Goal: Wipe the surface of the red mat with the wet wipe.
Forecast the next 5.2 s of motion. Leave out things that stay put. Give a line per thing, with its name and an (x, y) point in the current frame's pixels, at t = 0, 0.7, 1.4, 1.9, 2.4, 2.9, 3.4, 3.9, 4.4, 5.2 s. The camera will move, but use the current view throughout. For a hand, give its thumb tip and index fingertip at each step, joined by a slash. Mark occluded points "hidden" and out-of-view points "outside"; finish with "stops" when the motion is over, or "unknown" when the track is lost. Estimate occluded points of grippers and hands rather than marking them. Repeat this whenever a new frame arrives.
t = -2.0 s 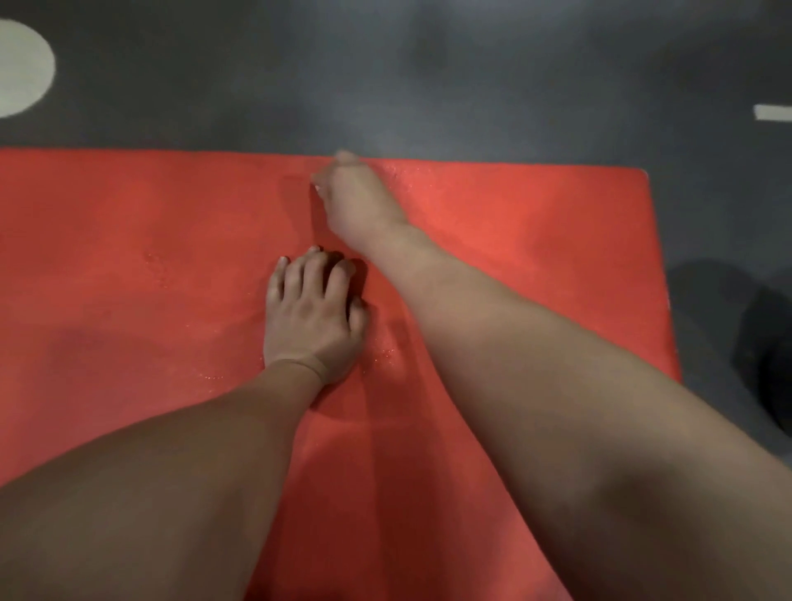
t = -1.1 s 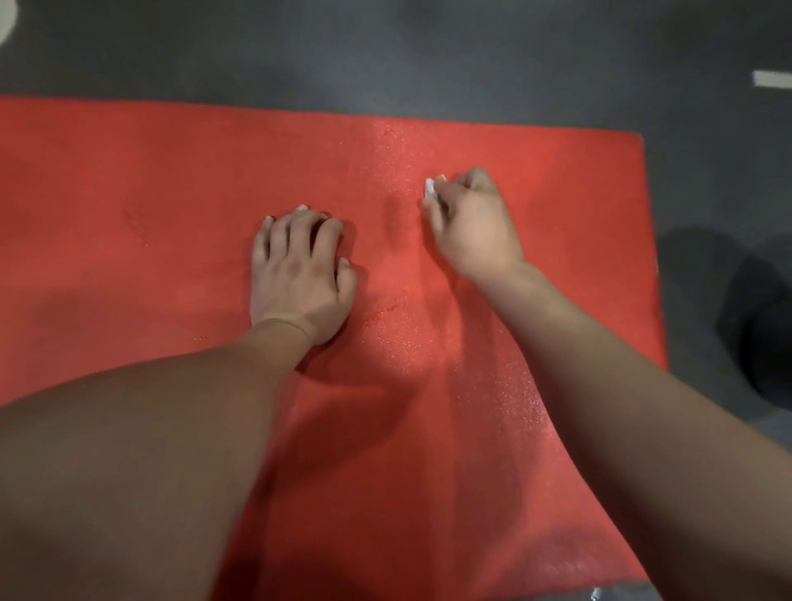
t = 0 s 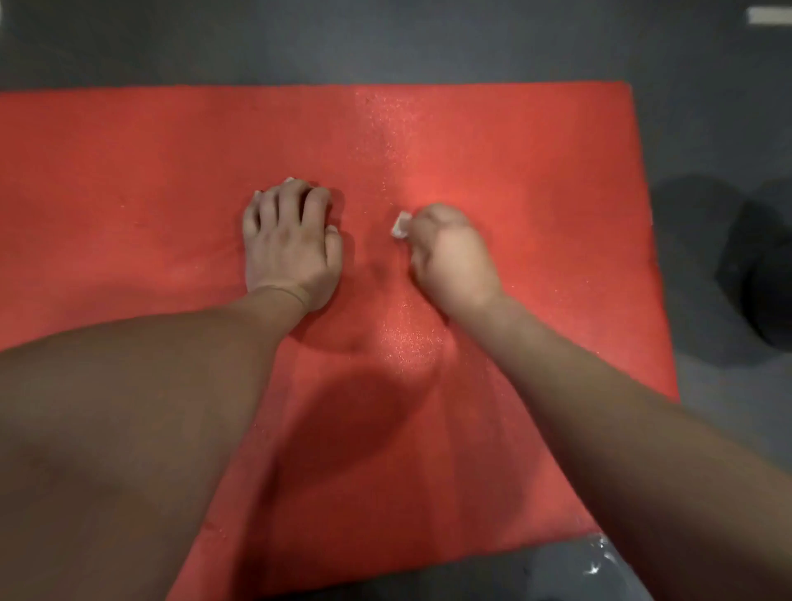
white wet wipe: (402, 226) (321, 322) (384, 168) (362, 149) (316, 152) (308, 120) (256, 125) (218, 106) (281, 97) (307, 291)
left hand: (329, 230)/(321, 200) (255, 254)/(241, 215) (249, 247)/(234, 209) stops
right hand: (415, 236)/(400, 234) (336, 334)/(322, 331) (404, 184)/(392, 173) (380, 165)/(366, 156) (334, 169)/(321, 163) (325, 135)/(316, 128) (282, 135)/(271, 139) (249, 124)/(226, 117) (303, 107)/(291, 104) (326, 290)/(312, 287)

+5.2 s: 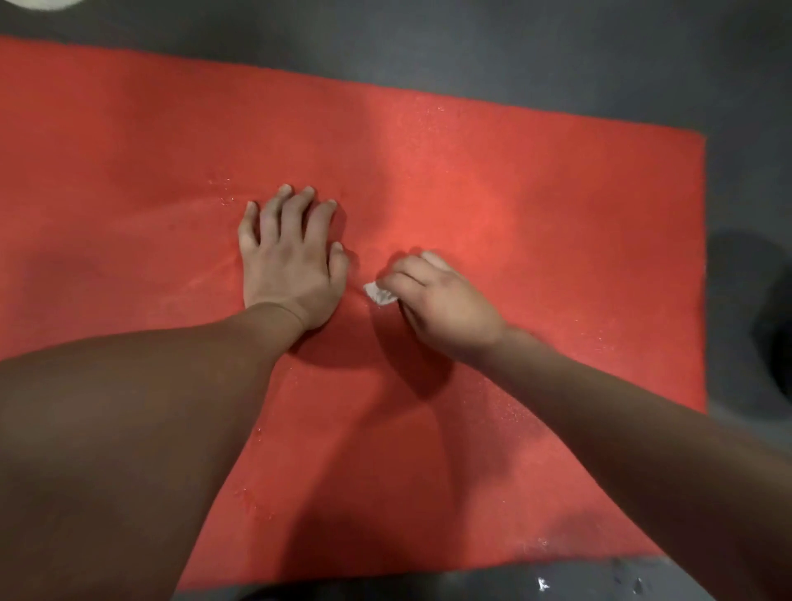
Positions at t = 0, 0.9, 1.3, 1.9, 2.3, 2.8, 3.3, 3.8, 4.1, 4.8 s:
white wet wipe: (381, 292) (438, 304) (425, 378) (432, 434) (428, 480) (443, 439) (460, 402) (409, 404) (417, 413) (531, 338)
left hand: (335, 243)/(323, 203) (339, 246)/(323, 204) (420, 373)/(423, 373) (389, 419)/(392, 415) (435, 455)/(408, 430) (401, 426)/(395, 437) (359, 376)/(351, 390) (344, 388)/(346, 390) (347, 386)/(348, 386) (331, 376)/(330, 378)
right hand: (402, 295)/(385, 290) (447, 296)/(451, 309) (458, 373)/(447, 389) (463, 426)/(491, 390) (451, 476)/(440, 444) (485, 411)/(493, 440) (463, 437)/(467, 432) (414, 407)/(415, 375) (429, 406)/(434, 394) (530, 349)/(523, 345)

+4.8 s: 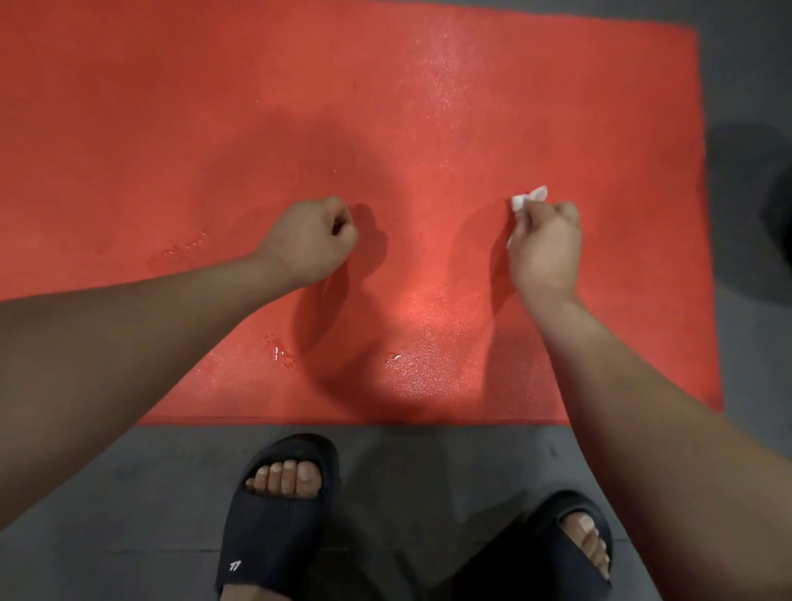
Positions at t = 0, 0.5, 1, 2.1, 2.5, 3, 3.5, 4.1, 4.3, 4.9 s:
white wet wipe: (528, 200) (516, 199) (446, 201) (430, 139) (443, 111) (506, 108) (466, 170) (495, 191) (402, 259) (395, 313)
left hand: (347, 227)/(346, 236) (335, 247)/(340, 231) (338, 259)/(338, 213) (341, 265)/(317, 163) (338, 265)/(317, 164) (340, 263)/(317, 163) (337, 263)/(317, 162) (344, 280)/(331, 207) (343, 278)/(331, 207) (341, 308)/(333, 237)
right hand: (527, 206)/(522, 212) (521, 205)/(513, 208) (446, 223)/(435, 212) (439, 141)/(443, 139) (450, 111)/(460, 113) (513, 122)/(518, 115) (477, 192)/(473, 176) (508, 207)/(502, 201) (421, 281)/(405, 266) (427, 335)/(397, 318)

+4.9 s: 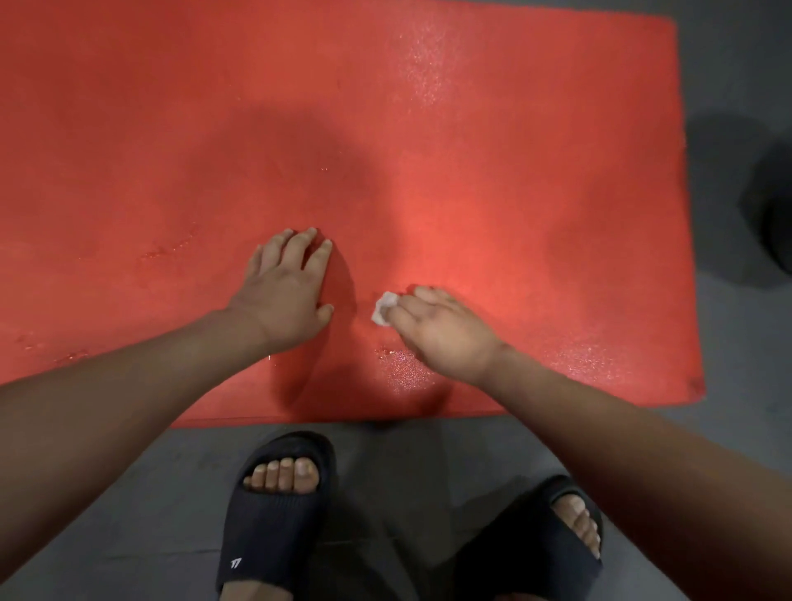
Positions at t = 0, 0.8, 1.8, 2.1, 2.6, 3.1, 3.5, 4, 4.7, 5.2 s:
white wet wipe: (386, 309) (417, 280) (422, 269) (365, 292) (398, 220) (380, 232) (336, 355) (316, 365) (392, 371) (485, 409)
left hand: (333, 306)/(322, 234) (336, 337)/(333, 259) (312, 361)/(324, 280) (285, 388)/(292, 311) (272, 367)/(285, 304) (273, 365)/(283, 295) (274, 365)/(280, 295) (267, 369)/(264, 294) (267, 370)/(264, 299) (280, 391)/(285, 321)
right hand: (419, 330)/(388, 313) (432, 313)/(413, 292) (441, 290)/(424, 276) (381, 315)/(363, 304) (411, 230)/(407, 224) (391, 244)/(386, 237) (361, 365)/(340, 357) (337, 382)/(316, 369) (398, 390)/(394, 378) (483, 421)/(486, 410)

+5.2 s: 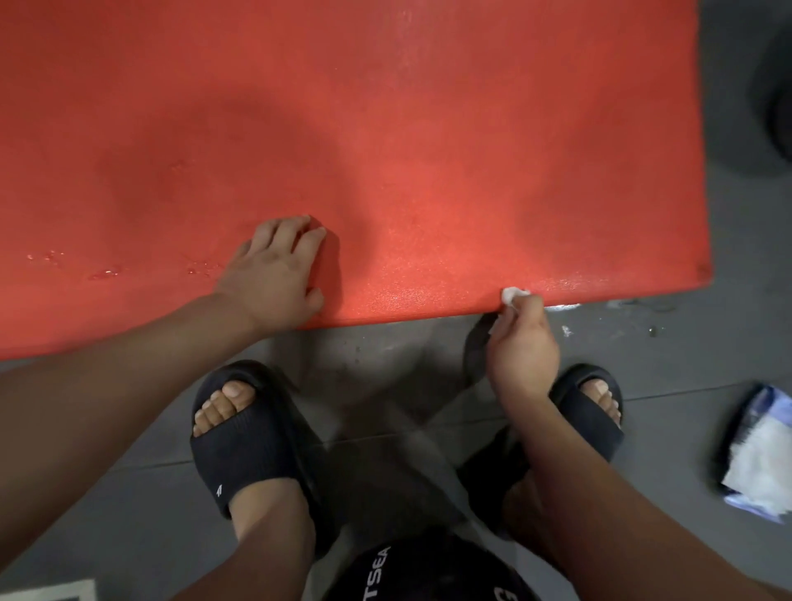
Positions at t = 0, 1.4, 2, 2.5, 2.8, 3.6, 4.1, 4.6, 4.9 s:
white wet wipe: (514, 299) (346, 208) (266, 300) (277, 274) (343, 180) (295, 145) (263, 172) (296, 185) (326, 142)
left hand: (318, 293)/(316, 226) (234, 271)/(222, 211) (234, 273)/(222, 212) (229, 262)/(221, 211) (235, 228)/(223, 192) (225, 206)/(219, 163) (225, 209)/(219, 164) stops
right hand: (512, 310)/(514, 301) (362, 227)/(366, 212) (295, 318)/(278, 306) (312, 292)/(289, 279) (357, 201)/(357, 184) (316, 164)/(303, 151) (285, 187)/(273, 187) (333, 205)/(311, 196) (348, 167)/(336, 153)

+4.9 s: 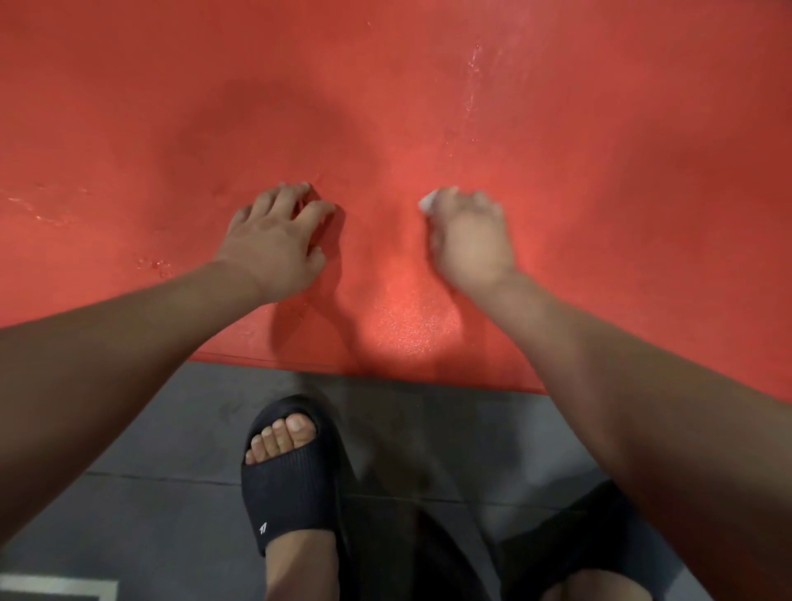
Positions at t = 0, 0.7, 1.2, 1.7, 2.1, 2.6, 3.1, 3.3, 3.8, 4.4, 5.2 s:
white wet wipe: (429, 201) (452, 257) (488, 210) (524, 154) (458, 146) (481, 114) (442, 105) (393, 118) (514, 81) (447, 90) (530, 30)
left hand: (320, 251)/(326, 204) (342, 275)/(335, 216) (356, 240)/(351, 209) (357, 194)/(354, 167) (359, 183)/(359, 139) (364, 178)/(353, 122) (349, 140)/(344, 110) (348, 131)/(342, 101) (384, 94)/(378, 61) (383, 70)/(371, 61) (379, 75)/(370, 55)
right hand: (446, 228)/(435, 211) (470, 268)/(460, 261) (514, 215)/(511, 208) (531, 163)/(530, 166) (472, 174)/(444, 154) (488, 138)/(480, 122) (454, 138)/(448, 108) (422, 141)/(407, 106) (514, 118)/(521, 80) (470, 115)/(457, 78) (541, 59)/(545, 20)

